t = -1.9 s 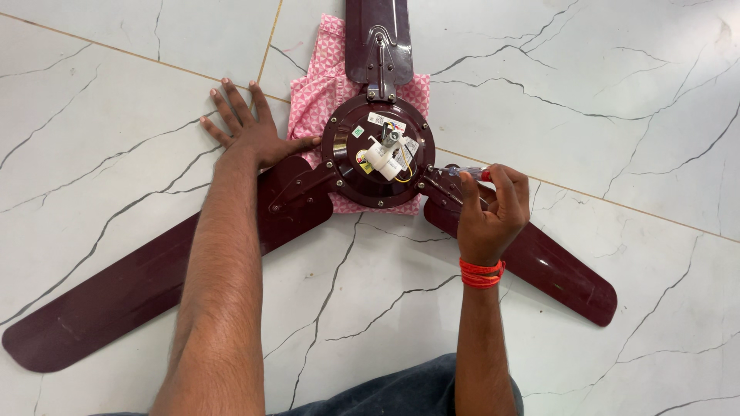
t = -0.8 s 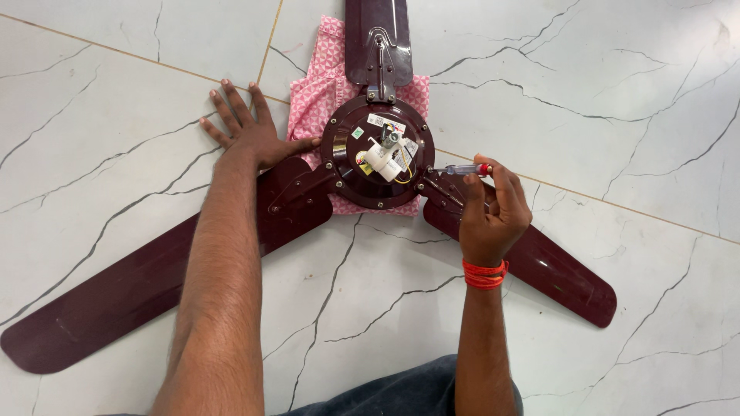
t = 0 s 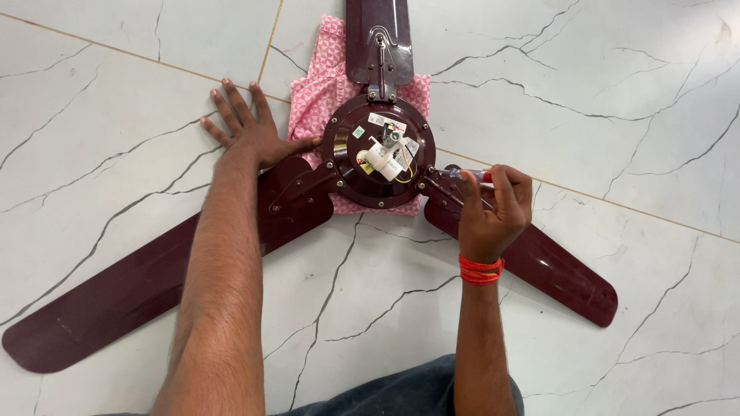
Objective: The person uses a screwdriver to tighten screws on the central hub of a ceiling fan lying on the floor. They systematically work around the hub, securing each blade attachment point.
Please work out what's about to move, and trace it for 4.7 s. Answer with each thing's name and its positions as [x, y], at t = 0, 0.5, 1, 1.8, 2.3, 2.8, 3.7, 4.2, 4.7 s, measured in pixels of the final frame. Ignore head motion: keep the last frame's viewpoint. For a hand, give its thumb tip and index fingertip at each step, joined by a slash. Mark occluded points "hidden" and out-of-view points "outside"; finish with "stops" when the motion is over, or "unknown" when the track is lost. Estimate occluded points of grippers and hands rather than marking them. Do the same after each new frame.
screwdriver with clear handle and red cap: [464, 174] [465, 170] [463, 170] [477, 175] [363, 197] [361, 196] [354, 193] [346, 190] [338, 202]
right hand: [464, 171]/[485, 162] [466, 170]/[487, 153] [467, 170]/[484, 155] [474, 175]/[525, 160] [362, 199]/[374, 186] [363, 200]/[374, 184] [361, 198]/[371, 181] [351, 195]/[350, 184] [348, 201]/[344, 178]

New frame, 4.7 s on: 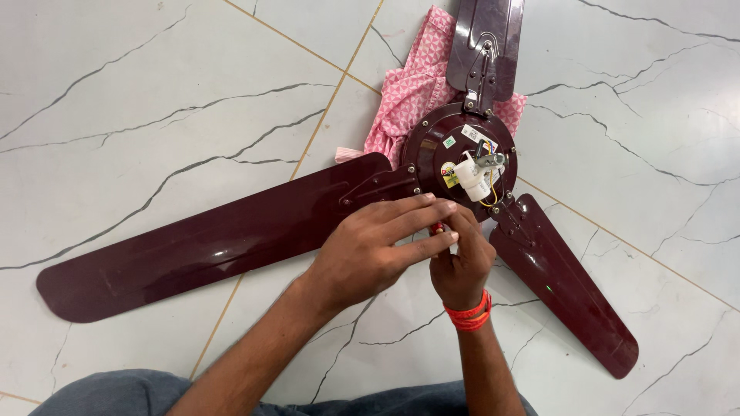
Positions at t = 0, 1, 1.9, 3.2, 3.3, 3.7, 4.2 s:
screwdriver with clear handle and red cap: [437, 225] [439, 216] [437, 203] [429, 215] [425, 200] [417, 187] [413, 189]
left hand: [424, 244]/[456, 233] [435, 224]/[447, 205] [456, 214]/[444, 190] [422, 224]/[427, 205] [416, 210]/[417, 187] [400, 189]/[418, 168] [399, 190]/[424, 169]
right hand: [435, 222]/[444, 201] [400, 229]/[403, 229] stops

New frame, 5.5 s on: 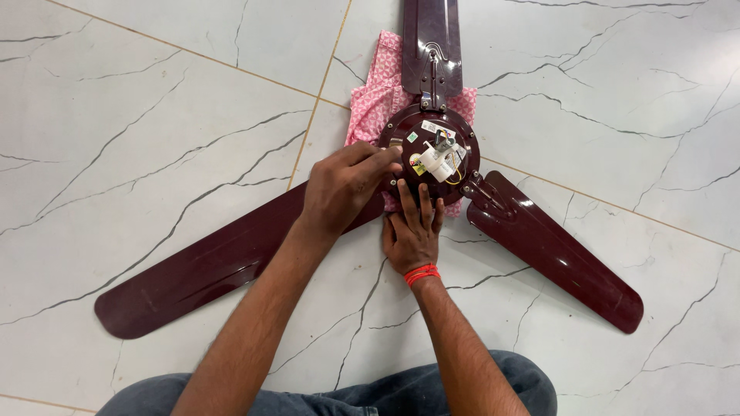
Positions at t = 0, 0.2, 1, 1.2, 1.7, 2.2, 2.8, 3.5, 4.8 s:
screwdriver with clear handle and red cap: [391, 161] [395, 154] [393, 158] [393, 159] [392, 162] [397, 144] [389, 148] [403, 164] [405, 156]
left hand: [395, 169]/[398, 146] [405, 166]/[397, 141] [399, 161]/[424, 139] [414, 155]/[422, 140] [396, 159]/[420, 135] [413, 149]/[406, 130] [392, 153]/[396, 131] [418, 172]/[407, 152] [411, 152]/[420, 131]

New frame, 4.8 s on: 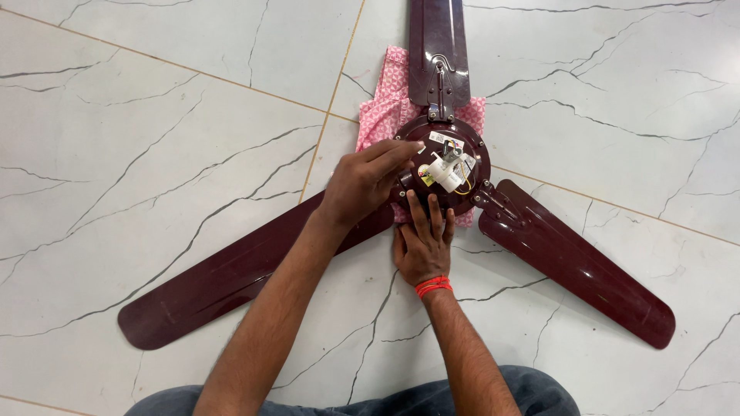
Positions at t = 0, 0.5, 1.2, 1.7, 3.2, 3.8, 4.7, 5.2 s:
screwdriver with clear handle and red cap: [405, 171] [402, 162] [403, 167] [390, 166] [373, 202] [376, 204] [383, 201] [374, 205]
left hand: [410, 166]/[418, 145] [412, 170]/[416, 138] [409, 172]/[415, 143] [413, 174]/[391, 160] [361, 210]/[368, 193] [363, 212]/[373, 194] [375, 214]/[381, 195] [381, 217]/[360, 206]

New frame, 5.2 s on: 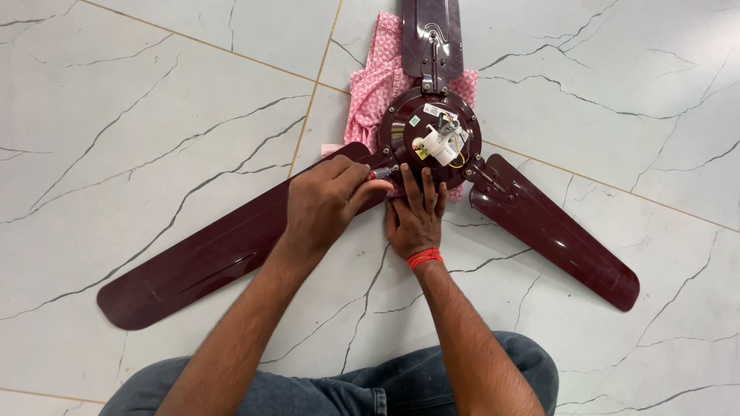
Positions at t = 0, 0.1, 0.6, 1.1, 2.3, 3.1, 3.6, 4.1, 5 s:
screwdriver with clear handle and red cap: [379, 173] [381, 169] [379, 173] [378, 180] [421, 181] [520, 160] [497, 169] [498, 169] [513, 153]
left hand: [387, 186]/[364, 174] [385, 180]/[374, 163] [383, 179]/[366, 178] [391, 186]/[357, 198] [411, 212]/[407, 196] [376, 200]/[378, 171] [372, 215]/[364, 162] [368, 219]/[356, 161] [369, 218]/[355, 162]
right hand: [391, 204]/[391, 199] [390, 204]/[392, 205] [390, 206]/[393, 207] [391, 205]/[392, 201] [424, 204]/[410, 202] [533, 151]/[531, 160] [499, 156]/[506, 170] [498, 157]/[505, 169] [517, 153]/[534, 144]

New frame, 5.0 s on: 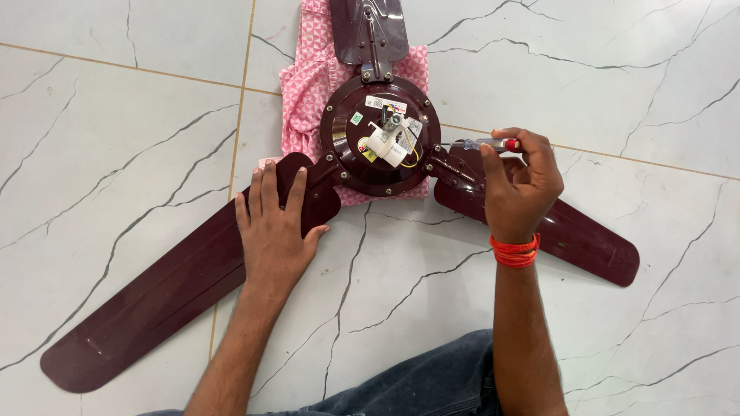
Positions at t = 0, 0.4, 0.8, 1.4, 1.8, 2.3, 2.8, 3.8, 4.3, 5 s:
screwdriver with clear handle and red cap: [479, 144] [473, 148] [475, 142] [476, 144] [475, 142] [477, 142] [475, 141] [473, 142] [472, 145] [467, 154]
right hand: [484, 144]/[502, 133] [472, 145]/[490, 135] [479, 147]/[497, 120] [483, 139]/[499, 114] [484, 142]/[501, 115] [485, 141]/[507, 116] [473, 145]/[498, 121] [476, 142]/[493, 117] [474, 146]/[501, 111] [466, 152]/[487, 131]

